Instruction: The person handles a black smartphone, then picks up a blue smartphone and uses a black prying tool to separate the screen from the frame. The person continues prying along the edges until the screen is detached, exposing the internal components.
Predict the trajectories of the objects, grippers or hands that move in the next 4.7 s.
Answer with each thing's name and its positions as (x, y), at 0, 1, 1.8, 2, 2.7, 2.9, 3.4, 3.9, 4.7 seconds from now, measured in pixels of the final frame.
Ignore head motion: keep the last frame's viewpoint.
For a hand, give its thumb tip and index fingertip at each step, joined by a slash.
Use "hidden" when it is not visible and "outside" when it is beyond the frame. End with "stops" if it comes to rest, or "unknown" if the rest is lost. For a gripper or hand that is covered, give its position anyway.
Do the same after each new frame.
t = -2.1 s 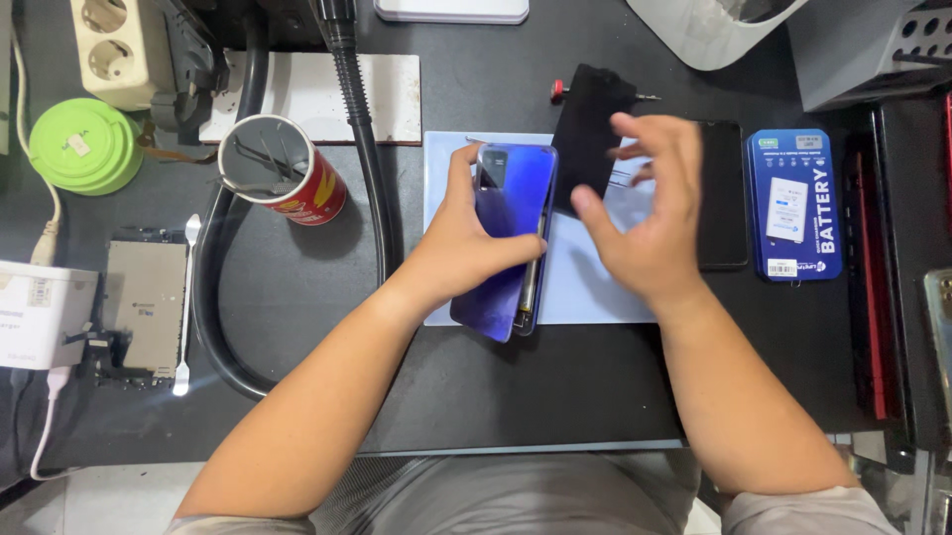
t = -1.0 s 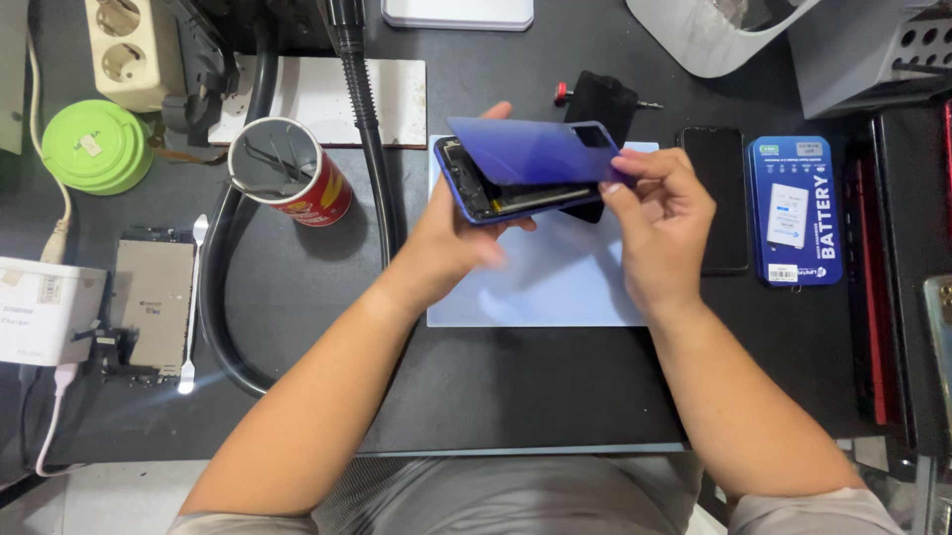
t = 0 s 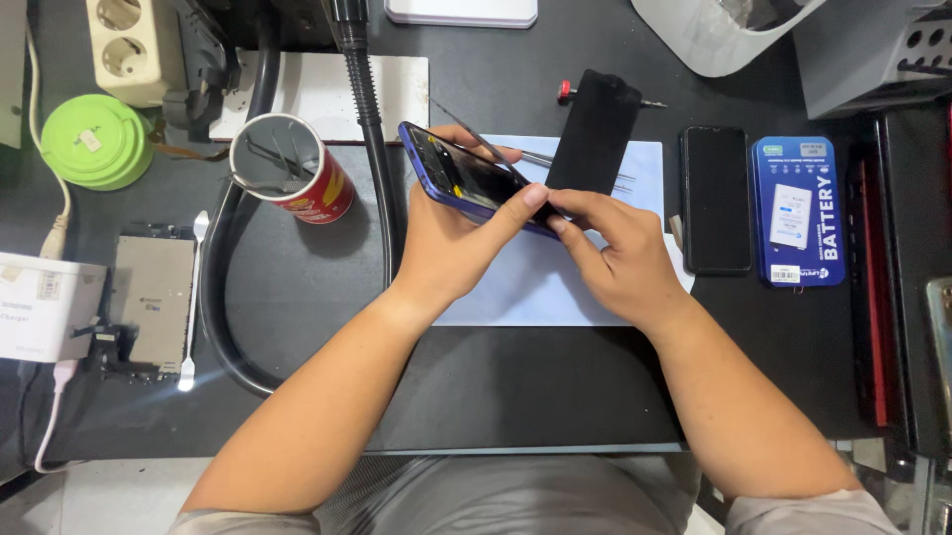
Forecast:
phone back cover, blue outside and black inside: (488, 150) (484, 153) (480, 155) (483, 155) (481, 146) (486, 149) (500, 144) (520, 134) (525, 148)
left hand: (533, 196)/(483, 139) (514, 173)/(469, 149) (511, 173)/(470, 143) (511, 173)/(469, 142) (502, 163)/(464, 142) (504, 166)/(466, 144) (506, 168)/(475, 141) (499, 169)/(476, 138) (530, 190)/(486, 151)
right hand: (555, 225)/(552, 196) (556, 250)/(537, 213) (559, 245)/(542, 207) (559, 243)/(544, 207) (540, 250)/(524, 210) (550, 241)/(533, 216) (565, 233)/(550, 218) (584, 218)/(568, 201) (539, 227)/(541, 199)

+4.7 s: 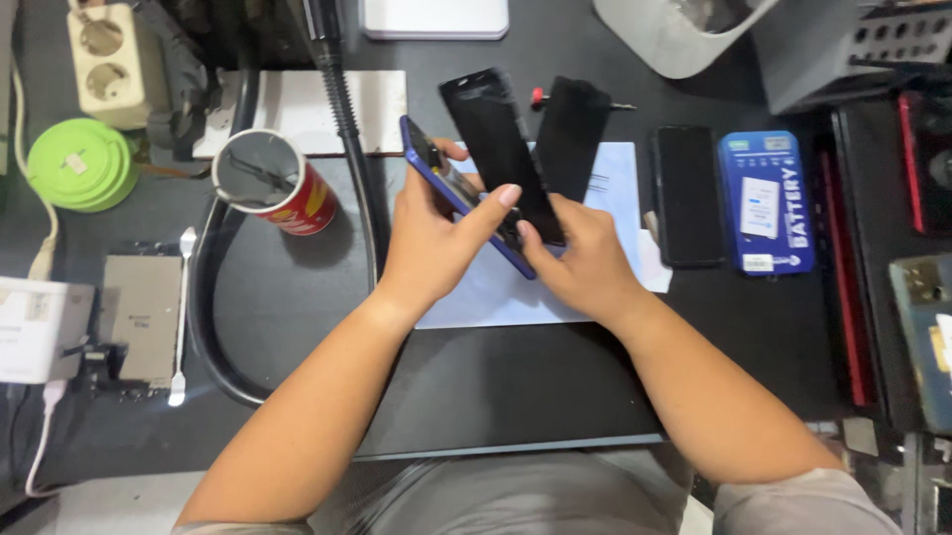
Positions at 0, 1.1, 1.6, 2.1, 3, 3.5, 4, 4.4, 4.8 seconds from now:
blue smartphone body: (467, 198) (402, 174) (411, 197) (402, 191) (408, 196) (467, 192) (500, 196) (524, 213) (526, 256)
phone back cover, blue outside and black inside: (501, 153) (532, 102) (607, 104) (640, 67) (550, 120) (532, 125) stops
left hand: (508, 193)/(465, 158) (419, 162)/(416, 131) (410, 199)/(404, 152) (356, 168)/(412, 111) (296, 166)/(452, 99) (509, 238)/(458, 132) (535, 256)/(493, 140) (432, 232)/(493, 129) (488, 200)/(535, 272)
right hand: (520, 229)/(521, 202) (519, 185)/(521, 171) (572, 167)/(562, 160) (603, 143)/(652, 96) (580, 160)/(601, 115) (544, 244)/(587, 143) (514, 255)/(559, 153) (529, 261)/(584, 169) (533, 274)/(585, 235)

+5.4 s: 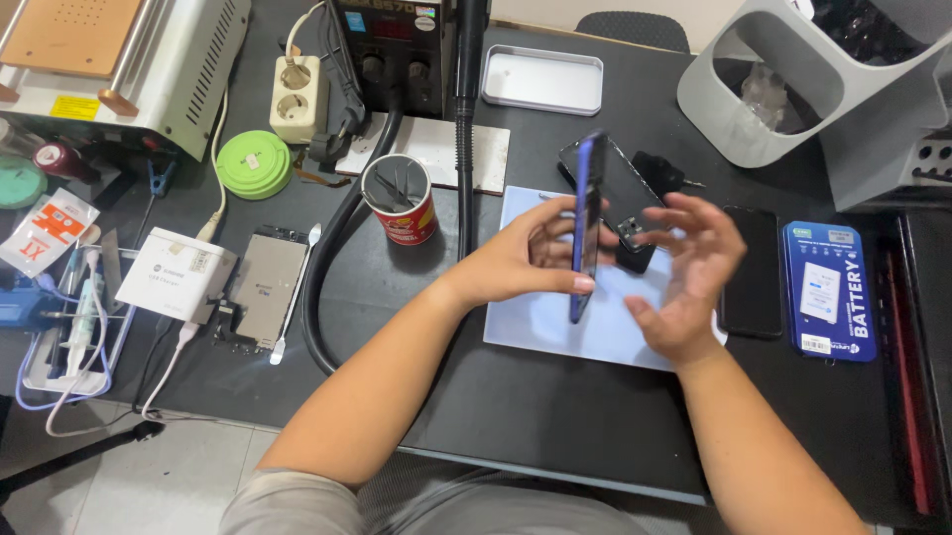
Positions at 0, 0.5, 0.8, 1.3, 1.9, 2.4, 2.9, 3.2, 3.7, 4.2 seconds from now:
blue smartphone body: (588, 226) (583, 251) (579, 254) (591, 264) (576, 309) (579, 314) (578, 311) (586, 294) (570, 281) (567, 291)
left hand: (585, 290)/(608, 209) (593, 318)/(599, 214) (589, 275)/(570, 172) (575, 302)/(611, 217) (560, 344)/(572, 273) (565, 348)/(576, 282) (559, 346)/(577, 271) (566, 334)/(580, 260) (553, 313)/(568, 246) (548, 321)/(569, 256)
right hand: (612, 292)/(706, 212) (577, 313)/(611, 216) (572, 308)/(601, 224) (594, 295)/(621, 219) (600, 356)/(597, 272) (601, 358)/(601, 278) (594, 351)/(594, 275) (621, 311)/(629, 242) (711, 200)/(727, 171) (672, 181)/(678, 136)

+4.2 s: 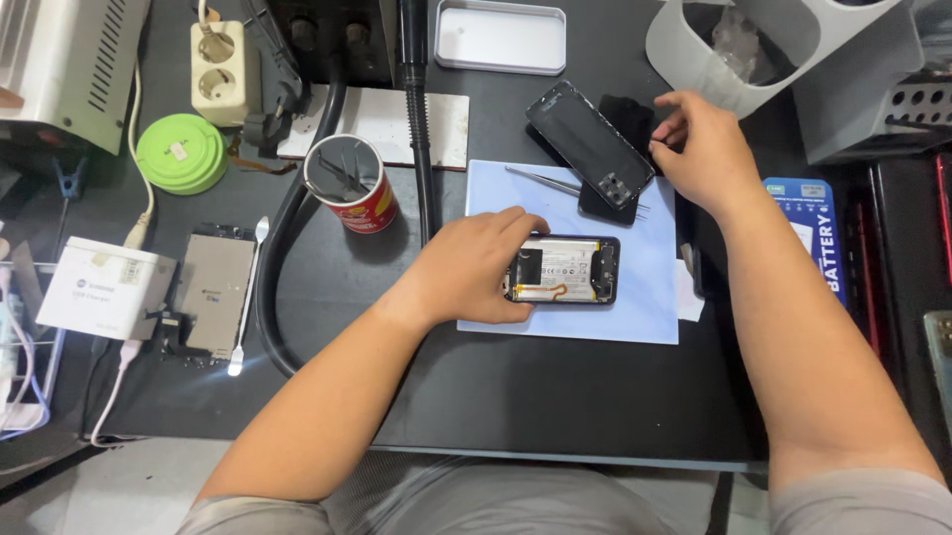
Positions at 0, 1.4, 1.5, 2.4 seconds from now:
black screwdriver with red cap: hidden (744, 212) (704, 218) (679, 223)
right hand: (644, 142)/(648, 93) (690, 231)/(702, 223) (660, 238)/(680, 227) (663, 223)/(662, 237)

